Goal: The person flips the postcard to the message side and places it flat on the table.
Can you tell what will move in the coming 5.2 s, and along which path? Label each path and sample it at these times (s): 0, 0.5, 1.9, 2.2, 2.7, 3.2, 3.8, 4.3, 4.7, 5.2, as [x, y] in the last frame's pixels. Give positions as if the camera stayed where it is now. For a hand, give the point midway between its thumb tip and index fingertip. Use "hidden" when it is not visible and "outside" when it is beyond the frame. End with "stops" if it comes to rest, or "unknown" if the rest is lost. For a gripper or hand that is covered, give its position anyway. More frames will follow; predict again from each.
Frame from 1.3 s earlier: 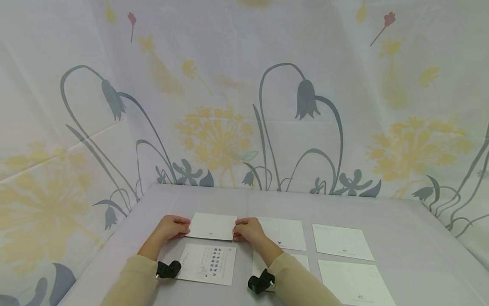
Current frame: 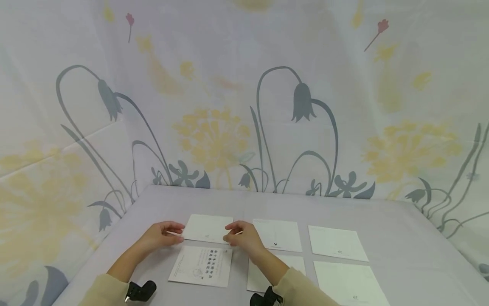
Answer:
white postcard with printed calligraphy: [201, 265] [201, 265] [201, 265] [202, 263] [200, 258] [198, 253] [193, 245] [191, 254] [191, 254] [193, 258]
left hand: [187, 233] [186, 245] [183, 258] [182, 256] [181, 249] [177, 249] stops
right hand: [228, 232] [226, 244] [229, 261] [229, 259] [227, 260] [224, 257] [224, 246] stops

